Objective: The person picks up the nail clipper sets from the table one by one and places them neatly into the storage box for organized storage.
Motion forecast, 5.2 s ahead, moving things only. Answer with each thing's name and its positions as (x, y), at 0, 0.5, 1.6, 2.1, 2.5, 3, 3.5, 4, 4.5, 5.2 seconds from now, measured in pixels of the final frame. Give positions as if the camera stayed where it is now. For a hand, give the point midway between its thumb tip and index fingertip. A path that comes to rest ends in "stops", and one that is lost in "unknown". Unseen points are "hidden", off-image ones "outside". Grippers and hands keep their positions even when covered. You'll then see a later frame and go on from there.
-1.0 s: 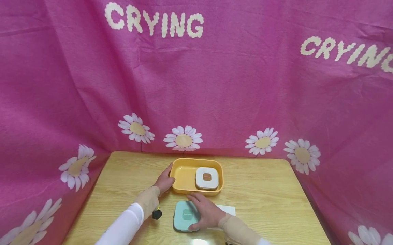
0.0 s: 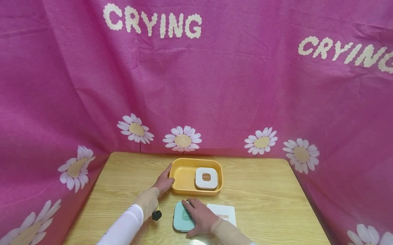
mint green nail clipper case: (186, 216) (186, 216) (189, 215) (189, 213) (194, 200) (201, 187) (201, 183) (197, 177) (195, 175) (192, 172)
right hand: (187, 213) (187, 213) (190, 213) (190, 210) (195, 198) (202, 185) (202, 182) (197, 175) (196, 174) (193, 172)

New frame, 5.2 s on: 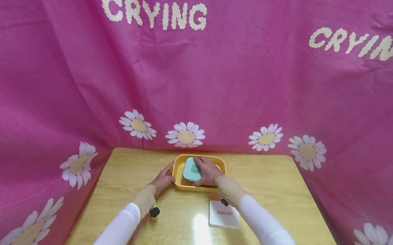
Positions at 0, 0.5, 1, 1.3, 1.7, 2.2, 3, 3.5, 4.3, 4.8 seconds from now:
mint green nail clipper case: (195, 169) (190, 171) (186, 173) stops
right hand: (196, 169) (191, 169) (187, 171) (187, 172) (188, 172) (188, 173) (189, 169) (206, 169) (226, 199) (223, 209)

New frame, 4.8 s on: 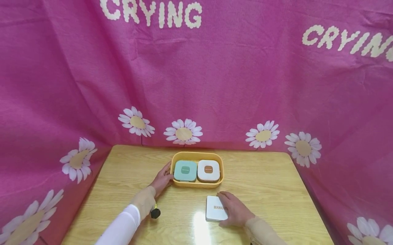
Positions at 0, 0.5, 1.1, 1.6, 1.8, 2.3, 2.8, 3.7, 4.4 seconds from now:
white box lettered MANICURE: (220, 208) (220, 208) (222, 205) (221, 203) (220, 201) (220, 191) (218, 178) (211, 169) (208, 168)
right hand: (220, 205) (220, 204) (221, 201) (220, 200) (220, 198) (220, 189) (219, 177) (211, 167) (209, 167)

